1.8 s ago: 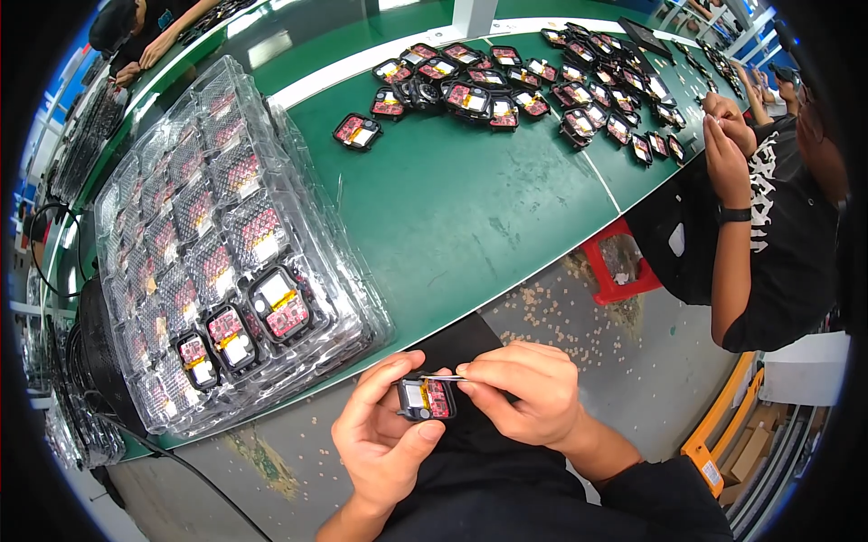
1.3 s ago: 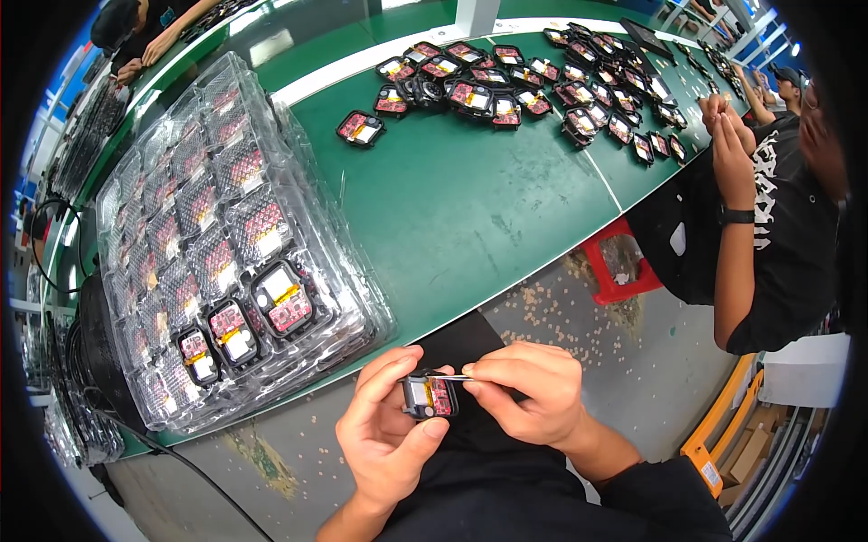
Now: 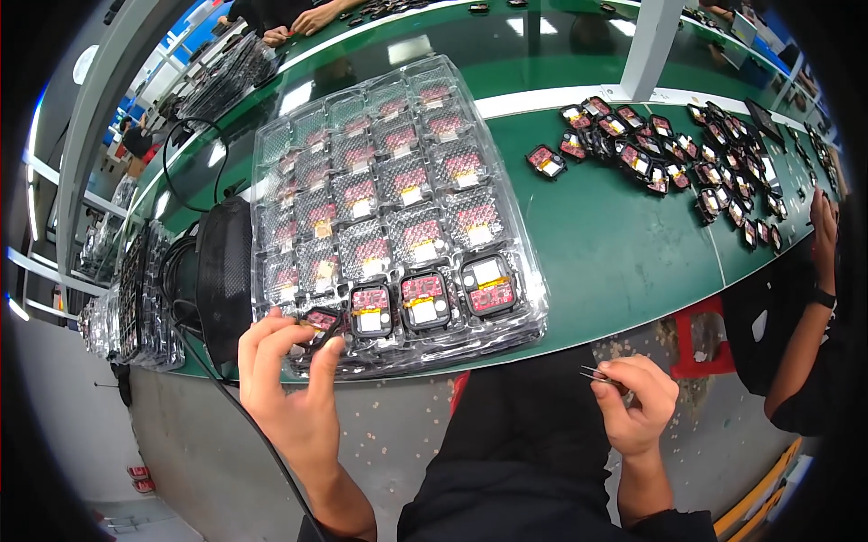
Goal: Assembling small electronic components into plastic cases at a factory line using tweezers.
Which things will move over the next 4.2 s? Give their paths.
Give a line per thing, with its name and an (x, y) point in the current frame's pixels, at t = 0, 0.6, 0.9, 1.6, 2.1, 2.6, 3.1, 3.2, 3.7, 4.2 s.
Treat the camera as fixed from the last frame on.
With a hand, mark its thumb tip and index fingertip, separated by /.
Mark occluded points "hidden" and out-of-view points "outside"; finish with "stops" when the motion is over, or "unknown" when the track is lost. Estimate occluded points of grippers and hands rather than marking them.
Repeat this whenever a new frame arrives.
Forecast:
metal tweezers: (601, 375) (597, 368) (605, 369) (630, 266) (666, 233) (650, 281) (600, 428) (576, 411) (556, 379) (558, 388)
black case with red circuit board: (708, 203) (708, 203) (708, 203) (708, 203) (698, 202) (665, 236) (566, 387) (548, 385) (544, 383) (545, 394)
left hand: (335, 344)/(304, 332) (335, 354)/(311, 356) (340, 352)/(329, 345) (327, 393)/(324, 383) (511, 456)/(523, 460) (542, 432)/(552, 428) (549, 417)/(537, 351) (539, 413)/(526, 351) (543, 416)/(527, 354) (547, 426)/(533, 361)
right hand: (590, 380)/(603, 367) (589, 373)/(600, 359) (594, 375)/(606, 359) (635, 278)/(655, 252) (665, 239)/(690, 222) (645, 261)/(662, 252) (551, 428)/(580, 383) (550, 421)/(578, 371) (568, 390)/(575, 367) (572, 391)/(574, 375)

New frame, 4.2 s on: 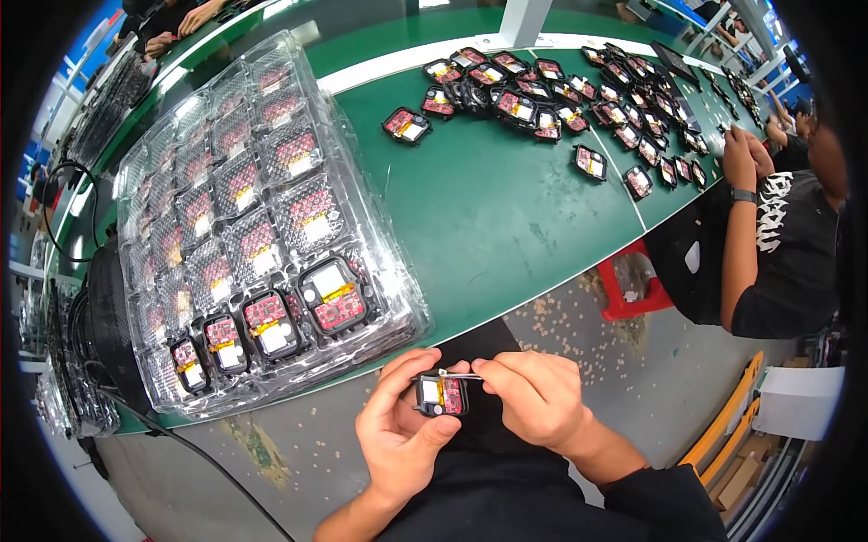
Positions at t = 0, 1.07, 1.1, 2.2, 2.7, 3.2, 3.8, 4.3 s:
metal tweezers: (467, 377) (467, 378) (466, 378) (486, 356) (505, 338) (613, 213) (622, 208) (583, 275)
black case with red circuit board: (442, 396) (436, 398) (435, 398) (143, 388) (171, 372) (164, 369) stops
black case with red circuit board: (637, 180) (637, 180) (637, 180) (637, 180) (637, 180) (637, 180) (644, 185) (583, 237)
left hand: (459, 425)/(428, 354) (459, 426)/(426, 356) (460, 426)/(426, 356) (173, 395)/(160, 401) (188, 389)/(172, 366) (177, 383)/(166, 373) (199, 441)/(153, 419) (315, 434)/(301, 427)
right hand: (484, 376)/(480, 360) (492, 378)/(483, 366) (492, 378)/(482, 366) (492, 356)/(490, 345) (513, 341)/(510, 332) (597, 220)/(614, 202) (609, 215)/(627, 204) (566, 276)/(585, 260)

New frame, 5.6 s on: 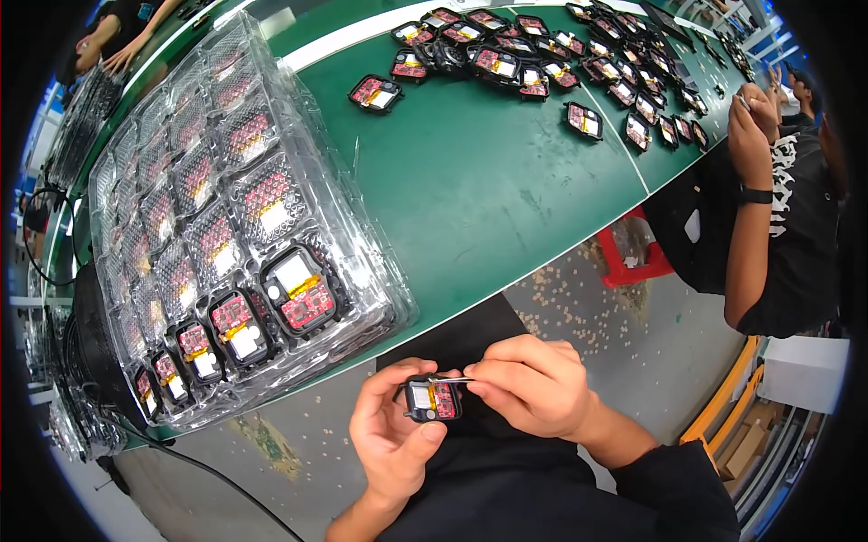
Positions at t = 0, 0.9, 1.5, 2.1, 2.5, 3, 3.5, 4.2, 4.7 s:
metal tweezers: (457, 379) (453, 372) (450, 377) (453, 377) (519, 354) (458, 379) (487, 328) (593, 159) (528, 384)
black case with red circuit board: (433, 398) (433, 390) (426, 397) (437, 395) (354, 472) (133, 339) (135, 331) (125, 329) (125, 329)
black case with red circuit board: (583, 121) (583, 121) (583, 121) (583, 121) (583, 121) (583, 121) (583, 121) (583, 121) (476, 358)
left hand: (442, 428)/(407, 362) (444, 416)/(410, 357) (437, 426)/(405, 364) (451, 423)/(415, 365) (406, 501)/(307, 446) (130, 345)/(117, 350) (139, 354)/(137, 353) (302, 474)/(264, 456) (416, 376)/(455, 360)
right hand: (471, 383)/(477, 369) (467, 376)/(474, 364) (465, 380)/(472, 368) (465, 379)/(473, 367) (508, 359)/(519, 340) (445, 385)/(447, 358) (476, 341)/(482, 313) (585, 164)/(608, 135) (501, 368)/(498, 339)

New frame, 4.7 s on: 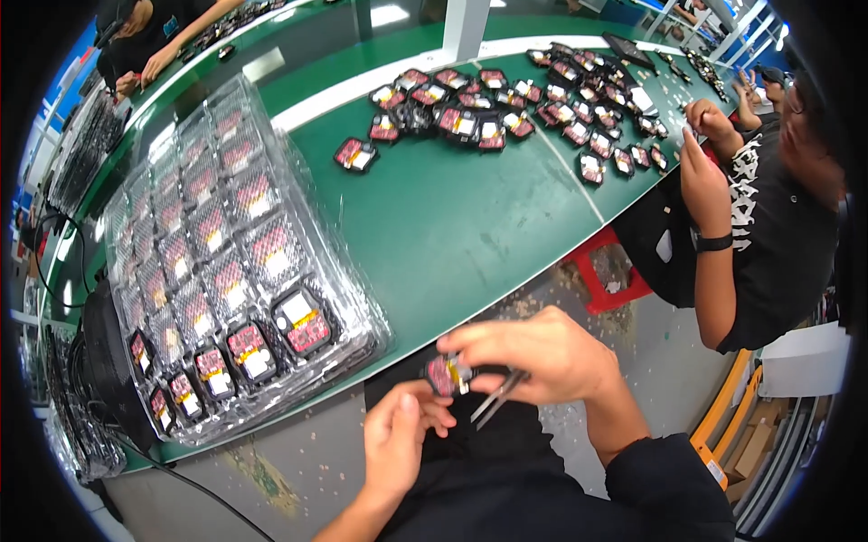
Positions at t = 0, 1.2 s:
metal tweezers: (496, 398) (444, 385)
black case with red circuit board: (446, 374) (421, 400)
left hand: (400, 396)/(435, 384) (434, 419)/(409, 373)
right hand: (473, 386)/(467, 359) (468, 388)/(462, 376)

